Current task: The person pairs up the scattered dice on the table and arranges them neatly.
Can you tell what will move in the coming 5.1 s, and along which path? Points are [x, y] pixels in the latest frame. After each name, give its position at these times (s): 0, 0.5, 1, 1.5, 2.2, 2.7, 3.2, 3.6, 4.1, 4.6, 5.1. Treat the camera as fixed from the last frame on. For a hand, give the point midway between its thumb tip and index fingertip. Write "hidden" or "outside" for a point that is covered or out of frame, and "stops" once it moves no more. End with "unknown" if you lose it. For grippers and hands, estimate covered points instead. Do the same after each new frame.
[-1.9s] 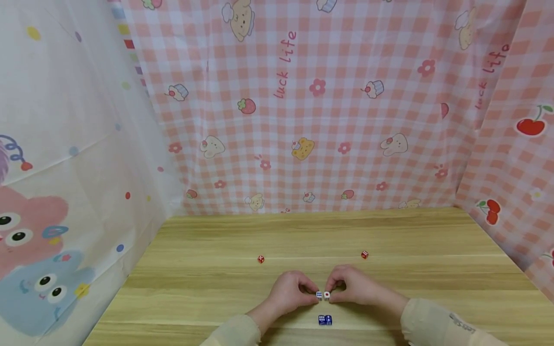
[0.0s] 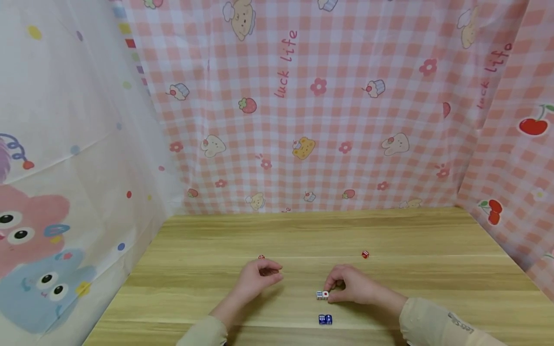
red die: [261, 258] [261, 258] [261, 258] [261, 258] [261, 258] [262, 258] [268, 261] [279, 266] [290, 270] [301, 273] [310, 275]
left hand: [280, 268] [263, 258] [261, 253] [263, 253] [262, 256] [262, 256] [268, 259] [279, 263] [290, 267] [299, 270] [309, 273]

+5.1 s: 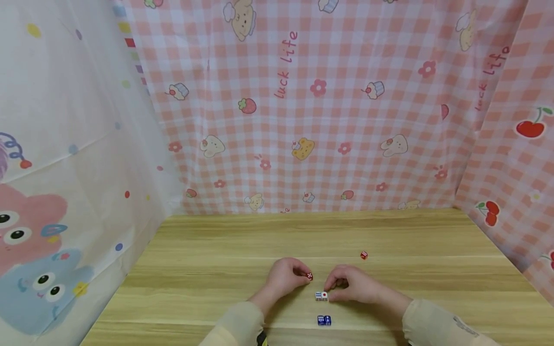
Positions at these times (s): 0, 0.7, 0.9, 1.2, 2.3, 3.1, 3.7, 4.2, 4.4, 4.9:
red die: [364, 255] [364, 255] [364, 255] [364, 255] [364, 255] [364, 255] [364, 255] [362, 257] [361, 260] [348, 268]
right hand: [324, 288] [338, 280] [342, 279] [350, 274] [364, 249] [358, 249] [357, 251] [357, 255] [355, 257] [343, 265]

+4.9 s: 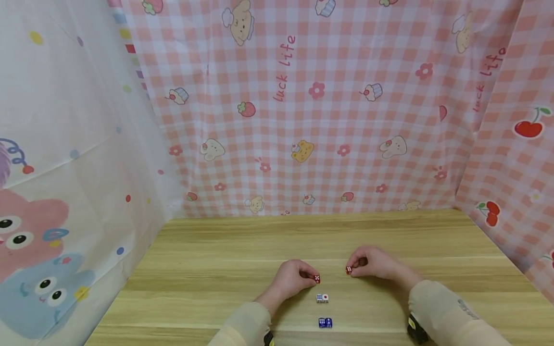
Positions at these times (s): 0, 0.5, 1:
red die: [349, 270] [338, 274] [328, 278]
right hand: [344, 266] [335, 271] [325, 275]

